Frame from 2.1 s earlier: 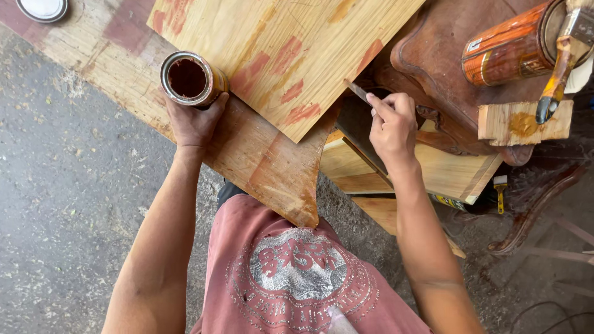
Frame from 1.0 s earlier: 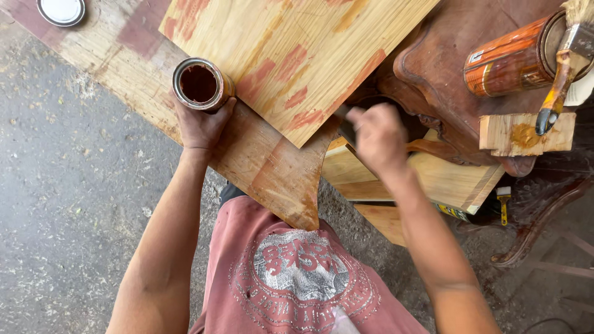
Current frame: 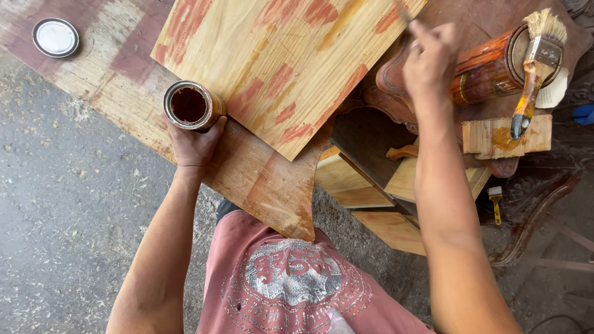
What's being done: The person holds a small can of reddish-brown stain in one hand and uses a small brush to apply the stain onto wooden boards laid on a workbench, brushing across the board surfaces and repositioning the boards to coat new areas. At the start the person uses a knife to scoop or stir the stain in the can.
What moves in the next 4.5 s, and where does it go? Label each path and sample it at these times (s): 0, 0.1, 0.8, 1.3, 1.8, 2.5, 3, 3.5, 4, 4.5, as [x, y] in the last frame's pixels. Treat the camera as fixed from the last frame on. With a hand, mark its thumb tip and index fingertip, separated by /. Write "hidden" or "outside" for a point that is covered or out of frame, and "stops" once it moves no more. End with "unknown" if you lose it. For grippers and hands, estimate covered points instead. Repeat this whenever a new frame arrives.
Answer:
small open can of reddish-brown stain: [191, 106] [193, 106] [193, 105] [192, 106] [192, 106] [195, 105] [196, 105] [197, 105] [198, 105] [209, 106]
small metal knife: [407, 19] [374, 47] [380, 26] outside outside outside outside outside outside [300, 132]
left hand: [226, 116]/[178, 97] [227, 117]/[179, 97] [226, 117]/[181, 98] [226, 117]/[182, 96] [226, 119]/[181, 98] [226, 117]/[180, 98] [226, 117]/[182, 97] [228, 117]/[185, 96] [228, 118]/[183, 93] [234, 118]/[189, 93]
right hand: [414, 43]/[410, 25] [403, 48]/[397, 33] [406, 30]/[398, 17] [433, 18]/outside [426, 16]/outside [420, 10]/outside [411, 0]/outside outside outside [306, 136]/[303, 127]

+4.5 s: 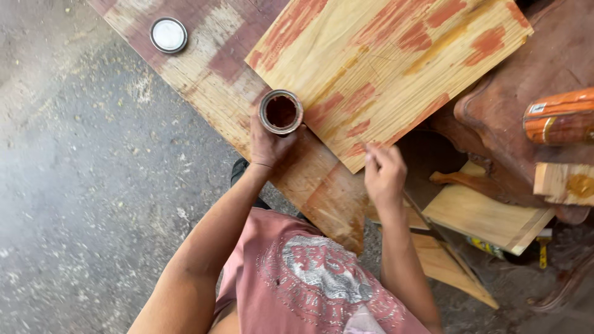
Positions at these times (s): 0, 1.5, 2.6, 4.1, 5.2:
small open can of reddish-brown stain: [281, 111] outside stops
small metal knife: [366, 148] [356, 181] outside [386, 224] [380, 308]
pale rectangular wooden board with stain patches: [385, 54] [385, 54] [385, 54] [369, 56] [456, 191]
left hand: [301, 126]/[268, 97] [202, 20]/outside [248, 70]/[258, 13] outside [488, 286]/[459, 232]
right hand: [370, 153]/[370, 144] [354, 196]/[360, 189] [397, 19]/outside [375, 232]/[383, 231] [351, 257]/[377, 270]

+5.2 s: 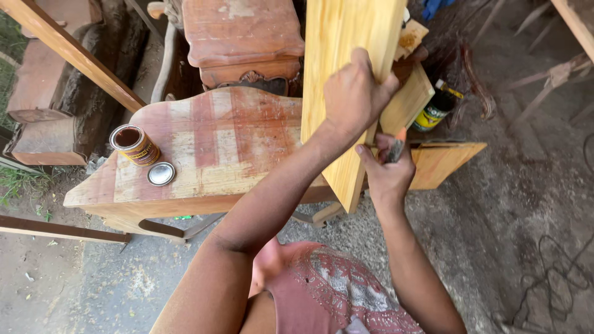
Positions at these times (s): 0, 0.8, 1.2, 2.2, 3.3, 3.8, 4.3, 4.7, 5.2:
small open can of reddish-brown stain: [135, 145] [135, 145] [135, 145] [135, 145] [182, 147] [214, 159] [208, 178] stops
small metal knife: [396, 148] [447, 189] [477, 186] [322, 102] [221, 130] [224, 157] [238, 136] [236, 124] [230, 147]
pale rectangular wooden board with stain patches: [348, 65] [395, 87] [385, 79] [254, 77] [184, 60] stops
left hand: [395, 74]/[365, 71] [318, 74]/[304, 73] [313, 81]/[309, 82] [201, 94]/[187, 93] [200, 163]/[162, 143] [228, 181]/[201, 150] [224, 194]/[190, 174] stops
right hand: [359, 148]/[375, 138] [422, 176]/[430, 171] [443, 174]/[451, 171] [311, 110]/[315, 106] [243, 127]/[233, 122] [237, 154]/[231, 151] [253, 142]/[243, 135] [246, 131]/[240, 128] [244, 145]/[235, 143]

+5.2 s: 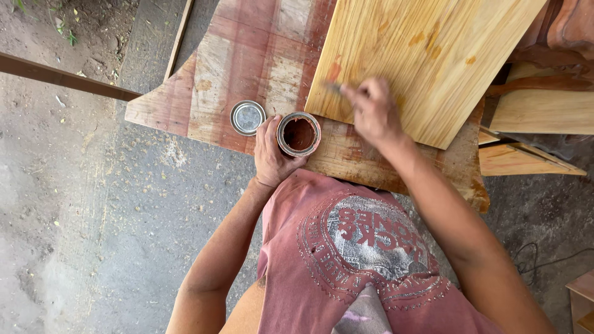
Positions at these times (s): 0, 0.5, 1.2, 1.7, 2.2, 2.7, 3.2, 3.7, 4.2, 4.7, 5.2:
small open can of reddish-brown stain: [299, 134] [298, 136] [297, 134] [297, 133] [334, 145] [382, 151] [348, 141] [332, 139] [316, 138] [312, 138] [311, 131]
small metal knife: [335, 88] [349, 90] [330, 102] [330, 114] [347, 124] [368, 138] [394, 154] [407, 135] [429, 79] [416, 62] [434, 58]
left hand: [308, 147]/[276, 116] [305, 151]/[279, 118] [309, 147]/[276, 117] [309, 145]/[277, 114] [328, 162]/[322, 121] [365, 171]/[385, 128] [344, 164]/[344, 121] [336, 151]/[320, 116] [327, 147]/[302, 124] [326, 146]/[300, 124] [328, 143]/[304, 118]
right hand: [355, 93]/[344, 85] [362, 99]/[352, 88] [349, 114]/[340, 105] [357, 116]/[345, 107] [412, 154]/[407, 143] [402, 174]/[407, 170] [407, 173]/[413, 166] [425, 147]/[424, 140] [444, 96]/[442, 84] [434, 83]/[427, 72] [446, 71]/[440, 61]

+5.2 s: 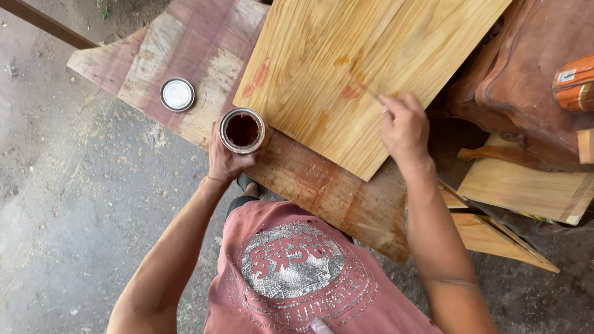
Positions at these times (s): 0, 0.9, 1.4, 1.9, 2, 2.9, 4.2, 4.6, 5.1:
small open can of reddish-brown stain: [243, 130] [266, 129] [267, 128] stops
small metal knife: [372, 94] outside [370, 49] outside outside outside outside outside outside
left hand: [262, 149]/[243, 117] [279, 140]/[253, 107] stops
right hand: [382, 108]/[377, 97] [415, 25]/[407, 12] [405, 46]/[393, 32] outside [434, 12]/outside outside [396, 23]/[391, 7] outside outside

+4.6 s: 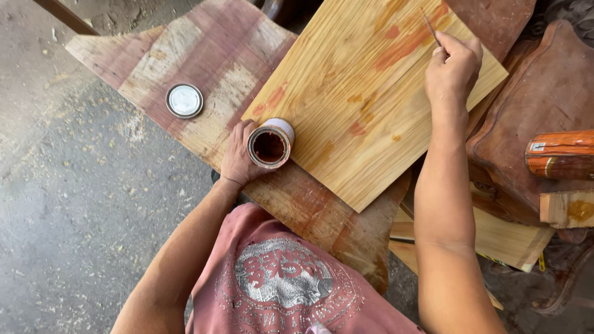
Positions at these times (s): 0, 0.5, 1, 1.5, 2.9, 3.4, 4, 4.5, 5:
small open can of reddish-brown stain: [271, 145] [272, 145] [271, 144] [271, 145] [272, 145] [271, 144] [276, 141] [199, 171] [224, 164]
small metal knife: [432, 28] [408, 34] outside outside [382, 51] [391, 42] [309, 118] [297, 147] [284, 187]
left hand: [279, 160]/[260, 125] [281, 161]/[260, 124] [281, 160]/[260, 123] [281, 161]/[260, 124] [281, 160]/[260, 125] [281, 160]/[262, 126] [281, 159]/[263, 120] [214, 191]/[193, 150] [225, 185]/[215, 140]
right hand: [433, 53]/[432, 37] [433, 44]/[426, 27] [424, 10]/outside [435, 19]/outside [398, 62]/[397, 52] [396, 65]/[395, 47] [330, 128]/[320, 115] [306, 153]/[303, 142] [290, 200]/[290, 186]

